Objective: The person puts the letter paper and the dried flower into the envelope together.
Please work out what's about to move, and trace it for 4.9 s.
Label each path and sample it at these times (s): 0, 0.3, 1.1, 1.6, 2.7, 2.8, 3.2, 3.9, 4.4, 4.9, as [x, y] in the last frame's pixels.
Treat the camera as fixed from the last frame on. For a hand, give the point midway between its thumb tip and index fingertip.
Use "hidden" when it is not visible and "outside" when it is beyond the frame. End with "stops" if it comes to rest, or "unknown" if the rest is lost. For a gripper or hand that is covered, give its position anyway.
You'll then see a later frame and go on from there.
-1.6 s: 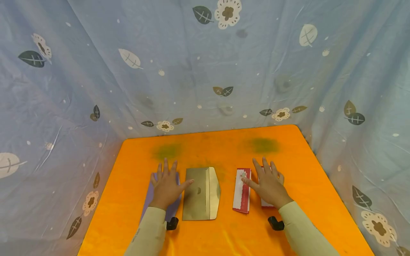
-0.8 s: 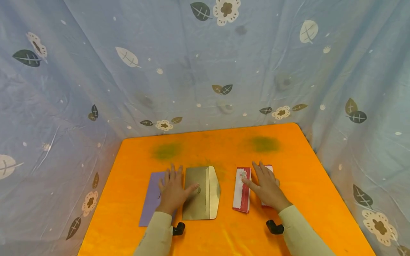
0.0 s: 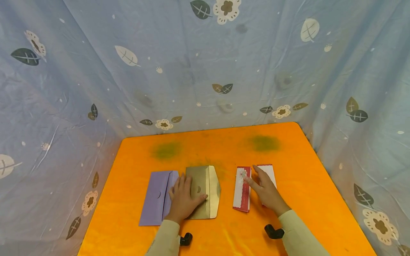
left hand: [200, 186] [202, 187] [200, 188] [182, 185] [160, 190] stops
right hand: [252, 172] [251, 173] [252, 178] [251, 182] [252, 187] [252, 186] [252, 186] [252, 186] [251, 187] [247, 188]

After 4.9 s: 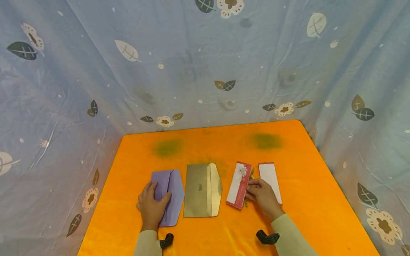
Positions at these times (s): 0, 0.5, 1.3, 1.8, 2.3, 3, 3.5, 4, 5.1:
red and white letter paper with flower ornament: [239, 185] [233, 187] [220, 191] [214, 191] [207, 193] [200, 196] [196, 197] [192, 198] [188, 197]
right hand: [249, 186] [242, 188] [231, 191] [224, 192] [217, 192] [209, 195] [206, 196] [201, 197] [197, 196]

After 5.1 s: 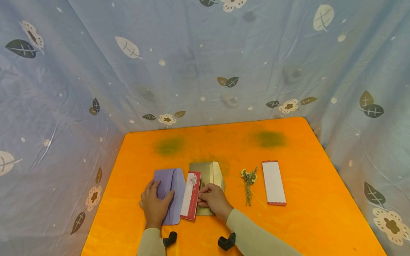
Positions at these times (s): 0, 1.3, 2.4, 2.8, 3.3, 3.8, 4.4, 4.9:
red and white letter paper with flower ornament: [190, 196] [182, 197] [180, 196] [178, 198] [178, 199] [176, 198] [175, 198] [174, 195]
right hand: [199, 195] [190, 196] [188, 195] [186, 198] [184, 198] [183, 200] [180, 205] [178, 202]

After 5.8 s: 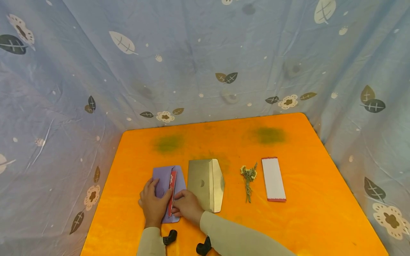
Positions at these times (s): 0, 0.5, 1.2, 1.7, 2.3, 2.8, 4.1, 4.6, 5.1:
right hand: [173, 203] [171, 204] [168, 207] [169, 205] [173, 205] [179, 201] [200, 186] [204, 185] [210, 183]

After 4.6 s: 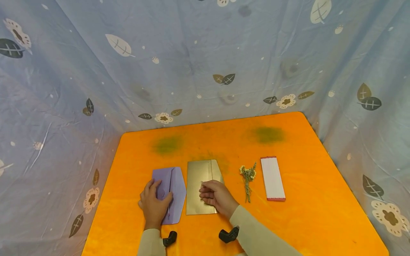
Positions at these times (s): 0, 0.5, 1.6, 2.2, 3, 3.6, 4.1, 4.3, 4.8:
right hand: [203, 186] [209, 184] [219, 184] [223, 181] [245, 169] [254, 168] [252, 171] stops

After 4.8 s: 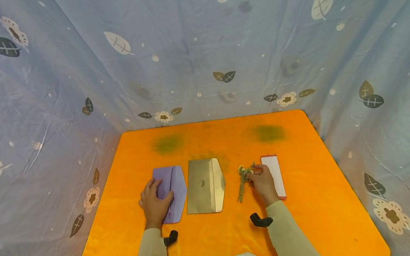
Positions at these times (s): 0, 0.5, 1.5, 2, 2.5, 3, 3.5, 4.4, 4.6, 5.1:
dried flower sprig: [243, 179] [241, 177] [241, 174] [240, 173] [237, 173] [233, 172] [230, 173] [225, 175] [224, 175] [221, 175]
right hand: [252, 171] [251, 170] [251, 169] [251, 168] [249, 169] [245, 169] [241, 170] [237, 172] [236, 173] [233, 175]

